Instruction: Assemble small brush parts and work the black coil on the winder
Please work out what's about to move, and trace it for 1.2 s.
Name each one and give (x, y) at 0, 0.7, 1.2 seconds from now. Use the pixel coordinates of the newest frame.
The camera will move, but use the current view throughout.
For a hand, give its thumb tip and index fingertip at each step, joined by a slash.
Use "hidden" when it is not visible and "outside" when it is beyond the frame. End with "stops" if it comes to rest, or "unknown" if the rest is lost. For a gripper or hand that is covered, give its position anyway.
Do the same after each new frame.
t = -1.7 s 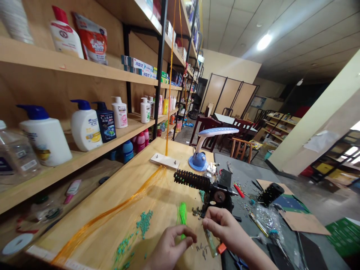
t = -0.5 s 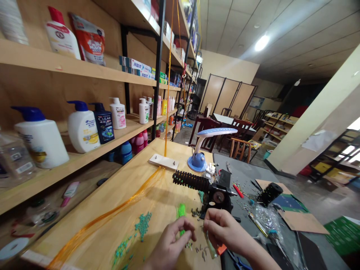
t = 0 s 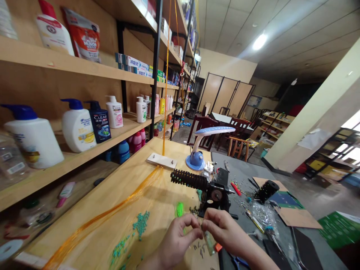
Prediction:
left hand: (204, 229)/(200, 239) (199, 227)/(200, 229) (198, 228)/(196, 238)

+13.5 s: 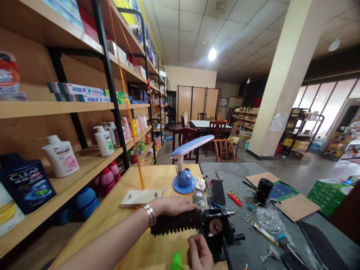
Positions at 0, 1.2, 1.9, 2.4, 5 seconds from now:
right hand: (192, 237)/(188, 246) (196, 227)/(194, 237) (195, 228)/(193, 237) unknown

